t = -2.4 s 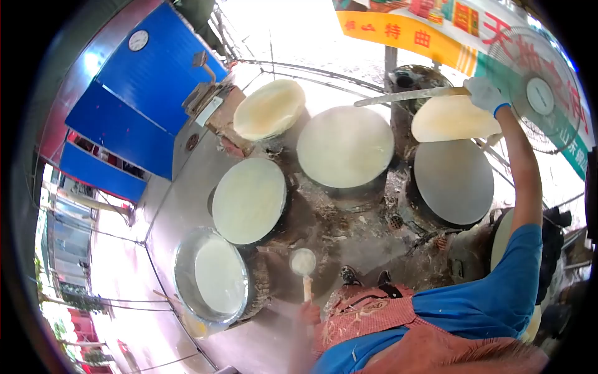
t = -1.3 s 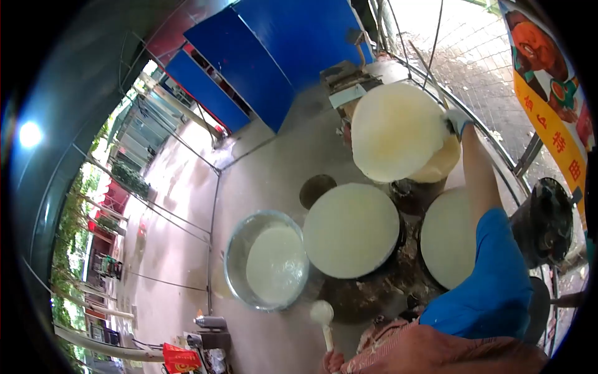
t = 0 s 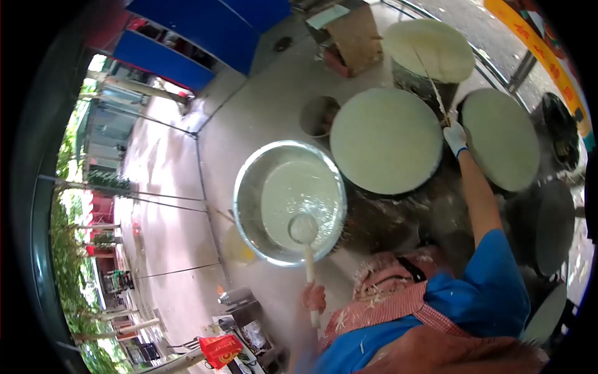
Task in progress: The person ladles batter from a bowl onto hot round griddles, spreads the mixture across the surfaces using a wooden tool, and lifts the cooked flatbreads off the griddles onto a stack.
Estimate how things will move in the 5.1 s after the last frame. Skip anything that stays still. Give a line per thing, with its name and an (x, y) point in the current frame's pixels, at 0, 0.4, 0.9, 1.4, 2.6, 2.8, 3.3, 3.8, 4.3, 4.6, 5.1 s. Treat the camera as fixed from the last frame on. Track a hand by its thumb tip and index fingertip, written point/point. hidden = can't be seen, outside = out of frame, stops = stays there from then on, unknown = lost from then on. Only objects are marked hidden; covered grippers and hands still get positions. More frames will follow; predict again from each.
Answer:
metal ladle with wooden handle: (308, 260) (324, 287) (289, 271) (269, 280) (302, 296) (303, 294) (302, 290) (286, 258) (291, 244) (285, 245) (133, 236)
long flat wooden spreader: (432, 86) (414, 77) (420, 156) (349, 237) (389, 233) (386, 236) (377, 242) (343, 235) (299, 246) (308, 253) (190, 201)
left hand: (310, 283)/(319, 271) (328, 310)/(332, 298) (290, 292)/(289, 301) (269, 299)/(269, 308) (308, 322)/(307, 318) (309, 320)/(307, 310) (300, 314)/(303, 311) (290, 276)/(292, 278) (293, 253)/(293, 251) (286, 250)/(283, 257) (154, 261)/(156, 255)
right hand: (447, 127)/(446, 121) (438, 113)/(437, 113) (409, 193)/(412, 190) (385, 255)/(387, 250) (391, 211)/(392, 210) (390, 209)/(392, 208) (401, 227)/(403, 224) (378, 246)/(387, 235) (317, 253)/(325, 249) (328, 274)/(339, 273) (263, 263)/(269, 248)

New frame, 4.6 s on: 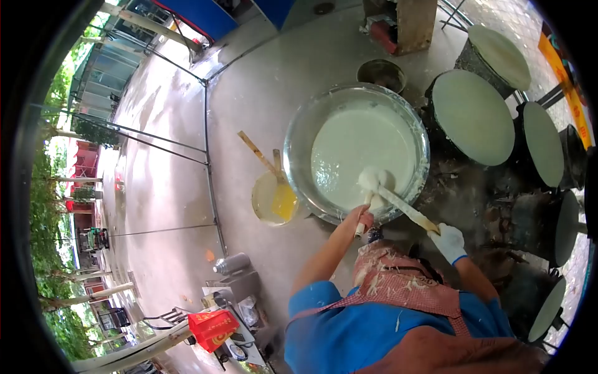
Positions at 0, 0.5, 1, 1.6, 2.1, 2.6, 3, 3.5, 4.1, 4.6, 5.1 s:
metal ladle with wooden handle: (368, 197) (261, 58) (439, 115) (535, 258) (568, 257) (583, 229) (579, 218) (568, 203) (563, 201) (551, 203) (544, 208)
long flat wooden spreader: (404, 208) (436, 64) (479, 191) (516, 291) (549, 284) (578, 269) hidden (580, 250) (579, 231) (583, 248) (568, 229)
left hand: (367, 204)/(364, 212) (287, 162)/(284, 150) (445, 160)/(432, 167) (527, 256)/(527, 260) (565, 256)/(565, 261) (579, 233)/(579, 228) (572, 215)/(579, 215) (560, 207)/(564, 199) (553, 209)/(558, 199) (541, 219)/(545, 206) (536, 227)/(539, 212)
right hand: (431, 233)/(440, 232) (489, 185)/(499, 167) (468, 258)/(468, 249) (494, 322)/(489, 324) (531, 315)/(529, 315) (562, 291)/(563, 291) (570, 282)/(570, 279) (573, 263)/(570, 265) (568, 253)/(567, 251) (575, 265)/(573, 263) (563, 253)/(562, 250)

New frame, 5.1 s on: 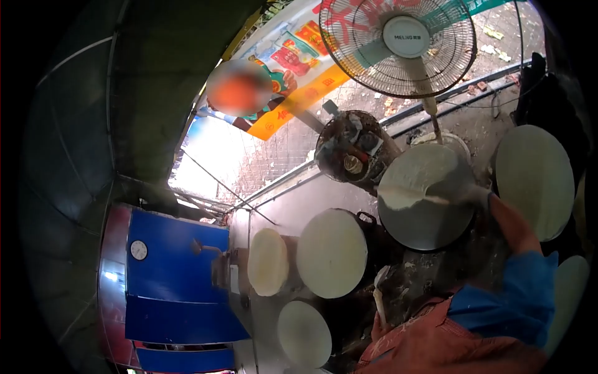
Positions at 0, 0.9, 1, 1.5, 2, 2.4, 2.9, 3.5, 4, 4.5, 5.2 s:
metal ladle with wooden handle: (378, 297) (376, 313) (377, 315) (370, 321) (350, 339) (350, 343) (381, 328) (381, 324) (373, 318) (382, 282) (404, 297)
long flat wooden spreader: (425, 197) (420, 213) (432, 220) (481, 232) (444, 264) (455, 252) (467, 226) (450, 221) (456, 225) (465, 213) (446, 265)
left hand: (389, 323)/(378, 312) (389, 338)/(378, 328) (391, 339)/(378, 330) (377, 348)/(369, 335) (352, 364)/(354, 355) (357, 367)/(359, 361) (374, 356)/(374, 354) (375, 341)/(372, 345) (370, 338)/(366, 346) (383, 300)/(378, 308) (400, 309)/(403, 313)
right hand: (458, 203)/(455, 200) (458, 199)/(458, 198) (476, 200)/(477, 200) (524, 236)/(523, 236) (460, 296)/(462, 294) (468, 279)/(471, 277) (472, 245)/(474, 247) (462, 234)/(461, 227) (472, 253)/(472, 251) (484, 236)/(488, 238) (468, 302)/(471, 295)

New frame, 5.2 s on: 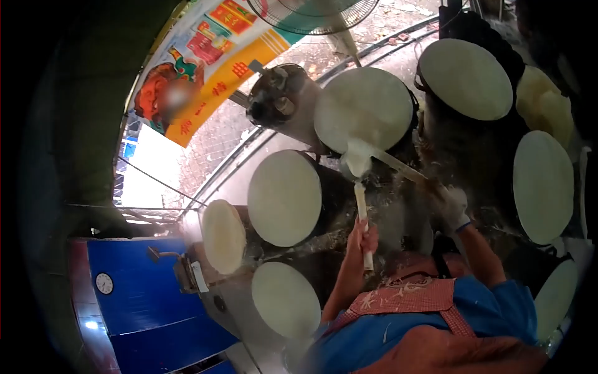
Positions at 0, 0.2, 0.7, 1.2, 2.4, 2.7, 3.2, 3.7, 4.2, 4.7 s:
metal ladle with wooden handle: (361, 204) (384, 214) (456, 283) (469, 269) (448, 252) (478, 236) (482, 251) outside outside outside
long flat wooden spreader: (394, 164) (418, 178) (563, 264) (526, 290) hidden hidden (556, 260) (412, 267) outside outside
left hand: (362, 219)/(367, 223) (377, 227)/(381, 235) (449, 292)/(440, 302) (458, 280)/(454, 293) (447, 262)/(445, 272) (479, 244)/(477, 254) (482, 257)/(481, 267) outside outside outside
right hand: (435, 196)/(435, 187) (455, 217)/(459, 207) (547, 301)/(548, 299) (526, 326)/(533, 321) unknown

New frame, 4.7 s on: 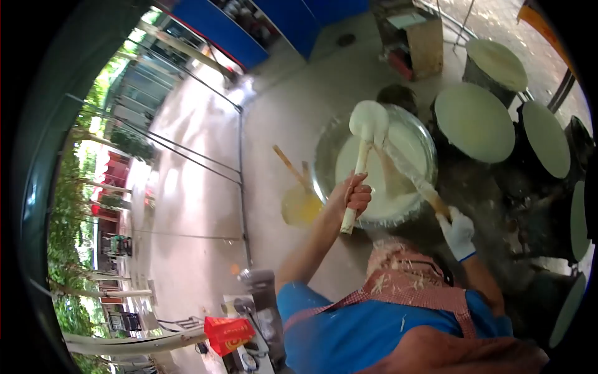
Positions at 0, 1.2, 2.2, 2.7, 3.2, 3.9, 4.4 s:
metal ladle with wooden handle: (362, 161) (533, 304) hidden hidden (545, 317) (547, 317) (541, 297)
long flat wooden spreader: (414, 176) (500, 339) outside outside outside outside outside
left hand: (360, 172)/(353, 186) (529, 298)/(525, 298) (529, 363)/(526, 373) unknown
right hand: (440, 215)/(449, 209) (464, 369)/(460, 371) outside outside outside outside outside

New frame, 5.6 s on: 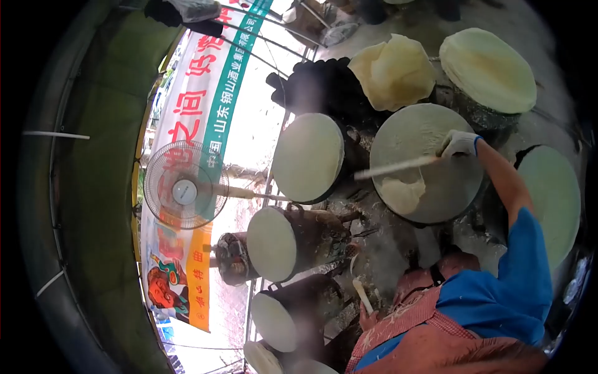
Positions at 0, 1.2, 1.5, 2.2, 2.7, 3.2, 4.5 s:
metal ladle with wooden handle: (359, 286) (319, 322) (333, 309) (374, 285) (372, 292) (353, 286) (382, 275)
long flat wooden spreader: (400, 166) (442, 233) (437, 236) (457, 217) (435, 192) (483, 150) (427, 227)
left hand: (374, 310)/(361, 300) (329, 346)/(332, 348) (338, 336)/(340, 340) (374, 314)/(368, 321) (369, 318)/(364, 323) (352, 305)/(347, 312) (375, 283)/(376, 295)
right hand: (453, 160)/(449, 159) (454, 264)/(457, 261) (453, 258)/(454, 255) (478, 243)/(479, 239) (463, 220)/(466, 213) (488, 210)/(489, 207) (451, 278)/(459, 268)

